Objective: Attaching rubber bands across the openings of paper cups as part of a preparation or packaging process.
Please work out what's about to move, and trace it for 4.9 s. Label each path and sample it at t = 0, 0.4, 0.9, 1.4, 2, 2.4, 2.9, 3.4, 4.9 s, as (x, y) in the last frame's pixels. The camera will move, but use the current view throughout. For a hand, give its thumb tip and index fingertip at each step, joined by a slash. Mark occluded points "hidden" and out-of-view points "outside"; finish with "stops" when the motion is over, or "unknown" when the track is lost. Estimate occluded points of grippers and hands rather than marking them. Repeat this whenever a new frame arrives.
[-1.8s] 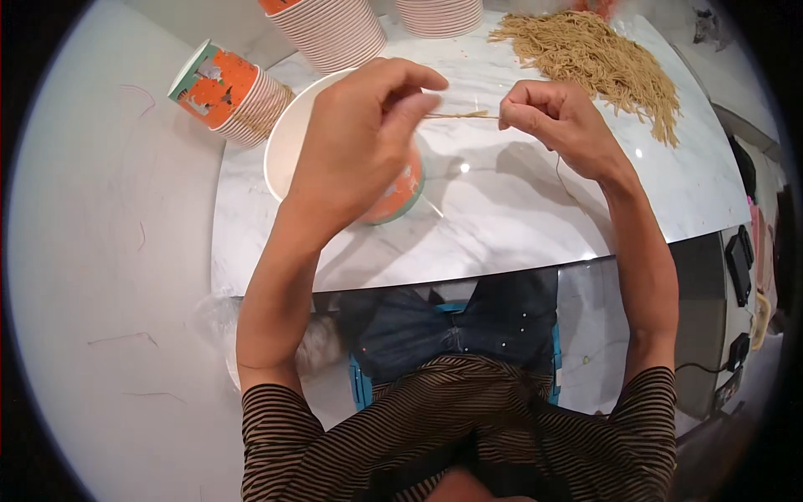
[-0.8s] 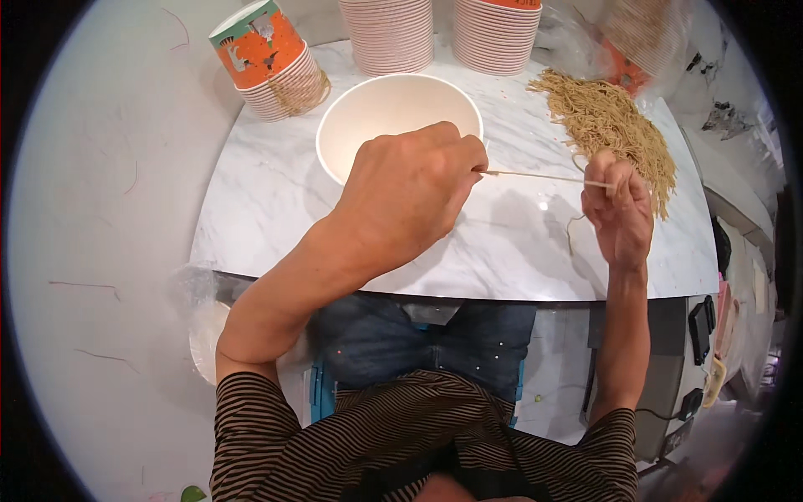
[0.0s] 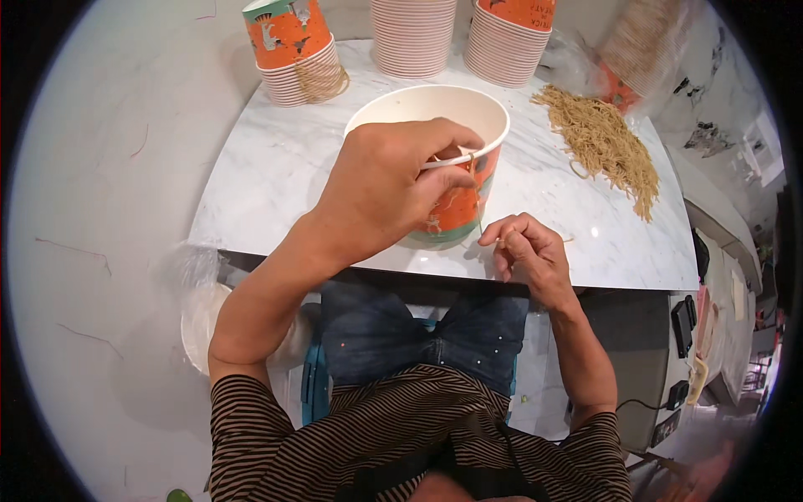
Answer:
orange paper cup with white interior: (433, 157) (427, 143) (446, 151) (434, 147) (428, 118) (440, 94) (439, 101) (439, 78) (452, 89)
tan twine string: (479, 213) (460, 254) (477, 266) (510, 258) (532, 177) (527, 167) (475, 77) (486, 105) (463, 107)
left hand: (456, 174)/(473, 141) (405, 174)/(439, 159) (375, 147)/(407, 141) (383, 147)/(397, 136) (379, 145)/(391, 138) (412, 156)/(440, 134) (458, 164)/(486, 138) (480, 148)/(499, 107) (471, 144)/(473, 117)
right hand: (506, 232)/(493, 245) (491, 299)/(492, 300) (530, 354)/(526, 347) (601, 343)/(595, 341) (646, 232)/(644, 212) (661, 191)/(657, 198) (598, 47)/(574, 15) (566, 121)/(539, 89) (521, 146)/(518, 141)

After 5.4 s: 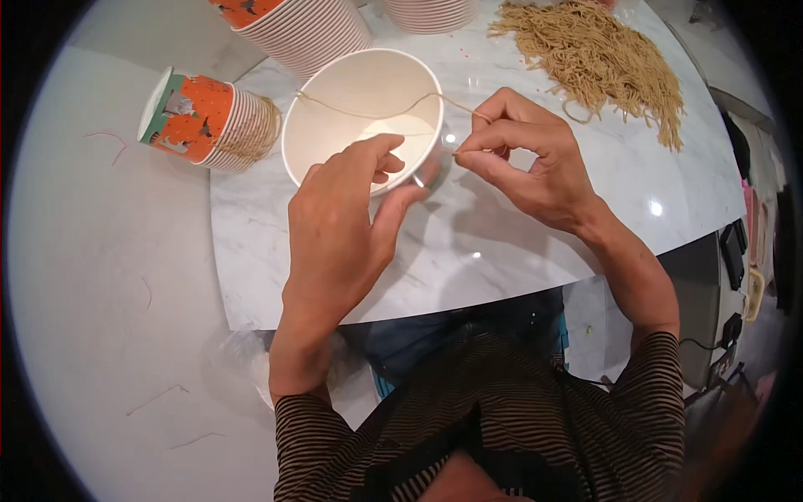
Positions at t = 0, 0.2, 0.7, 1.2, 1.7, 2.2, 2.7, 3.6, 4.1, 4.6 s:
orange paper cup with white interior: (364, 125) (367, 126) (377, 126) (380, 127) (381, 126) (385, 127) (385, 131) (364, 140) (386, 118) (371, 144)
tan twine string: (401, 112) (406, 118) (410, 118) (411, 121) (411, 123) (414, 124) (438, 115) (373, 109) (441, 101) (450, 103)
left hand: (411, 189)/(402, 148) (417, 179)/(412, 136) (428, 183)/(423, 137) (434, 184)/(429, 137) (436, 187)/(431, 140) (439, 188)/(429, 135) (431, 155)/(440, 148) (443, 145)/(448, 139) (450, 150)/(440, 153) (452, 132)/(448, 146)
right hand: (468, 162)/(464, 155) (465, 178)/(461, 173) (466, 175)/(469, 181) (465, 178)/(470, 187) (466, 178)/(469, 187) (464, 174)/(464, 183) (466, 169)/(463, 180) (470, 176)/(471, 170) (501, 159)/(496, 147) (482, 129)/(472, 114)

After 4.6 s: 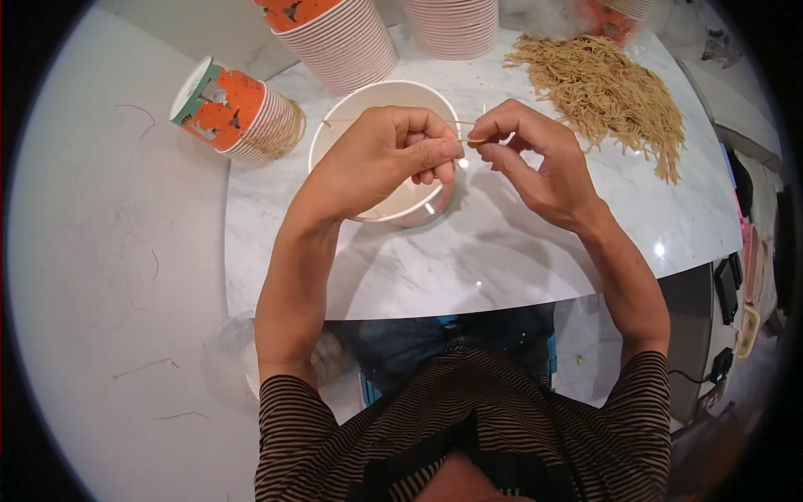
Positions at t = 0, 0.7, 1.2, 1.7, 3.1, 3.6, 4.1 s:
orange paper cup with white interior: (386, 152) (389, 152) (385, 152) (392, 149) (394, 147) (394, 148) (408, 148)
tan twine string: (459, 123) (467, 156) (466, 159) (470, 154) (477, 157) (467, 157) (450, 154)
left hand: (458, 148)/(453, 161) (466, 142)/(463, 155) (459, 147)/(453, 154) (465, 163)/(458, 159) (467, 165)/(468, 144) (459, 158)/(459, 138) (448, 156)/(449, 138)
right hand: (486, 148)/(477, 134) (473, 163)/(472, 166) (486, 166)/(482, 165) (489, 177)/(481, 177) (487, 161)/(488, 163) (484, 174)/(453, 110) (467, 164)/(450, 147)

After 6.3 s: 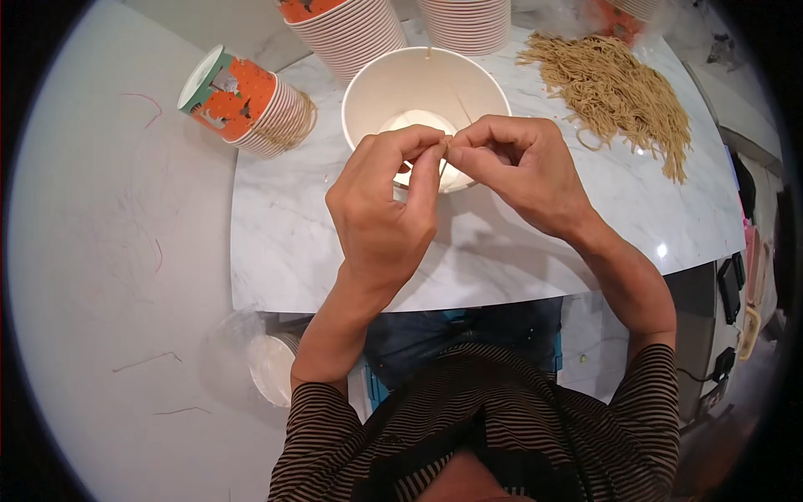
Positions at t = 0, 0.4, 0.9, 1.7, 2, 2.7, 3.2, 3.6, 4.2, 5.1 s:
orange paper cup with white interior: (427, 120) (439, 120) (437, 133) (423, 103) (416, 122) (432, 127) (436, 128) (436, 129) (446, 118) (456, 112)
tan twine string: (462, 113) (477, 119) (474, 138) (450, 137) (439, 124) (469, 121) (468, 124) (480, 123) (485, 113) (498, 114)
left hand: (434, 152)/(432, 140) (446, 162)/(452, 152) (446, 195)/(451, 191) (413, 165)/(413, 158) (417, 194)/(420, 188) (450, 145)/(452, 140) (438, 127)/(444, 128) (453, 148)/(457, 149) (461, 194)/(467, 188) (467, 199)/(471, 195)
right hand: (457, 152)/(452, 155) (471, 156)/(463, 164) (472, 173)/(470, 192) (465, 124)/(465, 136) (458, 115)/(445, 111) (480, 144)/(461, 114) (487, 153)/(482, 138) (484, 154)/(477, 128) (488, 155)/(490, 162) (493, 175)/(486, 174)

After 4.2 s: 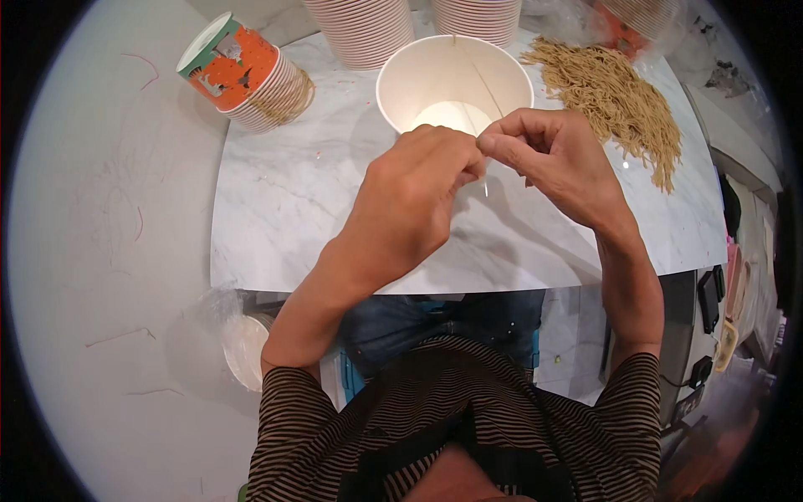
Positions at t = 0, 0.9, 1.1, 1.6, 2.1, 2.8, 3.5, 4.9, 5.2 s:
tan twine string: (493, 100) (504, 104) (499, 107) (482, 114) (484, 110) (485, 110) (493, 107) (491, 93) (492, 93)
left hand: (461, 175)/(469, 169) (465, 182)/(471, 178) (467, 182)/(470, 175) (464, 155)/(465, 148) (474, 150)/(467, 134) (470, 158)/(472, 146) (469, 154)/(466, 147) (442, 119)/(428, 95) (448, 121)/(432, 93)
right hand: (492, 140)/(491, 149) (493, 161)/(485, 161) (492, 161)/(485, 160) (487, 169)/(479, 165) (490, 161)/(483, 157) (485, 157)/(479, 155) (484, 157)/(490, 148) (471, 136)/(471, 122) (476, 134)/(477, 120)

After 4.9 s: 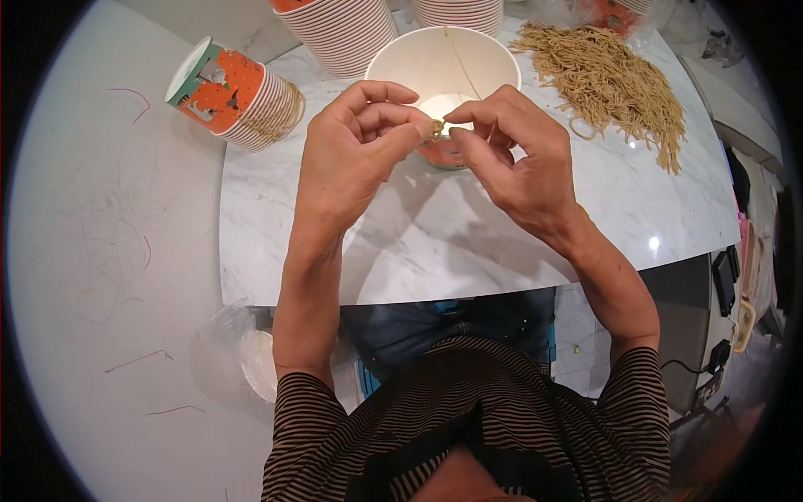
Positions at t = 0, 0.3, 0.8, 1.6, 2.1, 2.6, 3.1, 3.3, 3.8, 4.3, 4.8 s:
tan twine string: (474, 90) (476, 90) (485, 90) (488, 91) (488, 89) (490, 87) (486, 81) (497, 87) (495, 89) (434, 84) (422, 93)
left hand: (425, 124)/(411, 100) (432, 125)/(414, 97) (439, 125)/(419, 101) (446, 135)/(442, 105) (445, 128)/(443, 98) (459, 137)/(463, 129) (460, 133)/(459, 128) (452, 127)/(453, 121) (460, 133)/(464, 123) (442, 129)/(439, 126) (455, 136)/(454, 130)
right hand: (458, 138)/(456, 123) (464, 135)/(463, 121) (468, 136)/(470, 132) (481, 134)/(477, 128) (489, 138)/(488, 139) (502, 136)/(494, 143) (498, 123)/(484, 117) (493, 125)/(483, 125) (500, 117)/(486, 121) (495, 135)/(500, 121) (472, 145)/(479, 140)

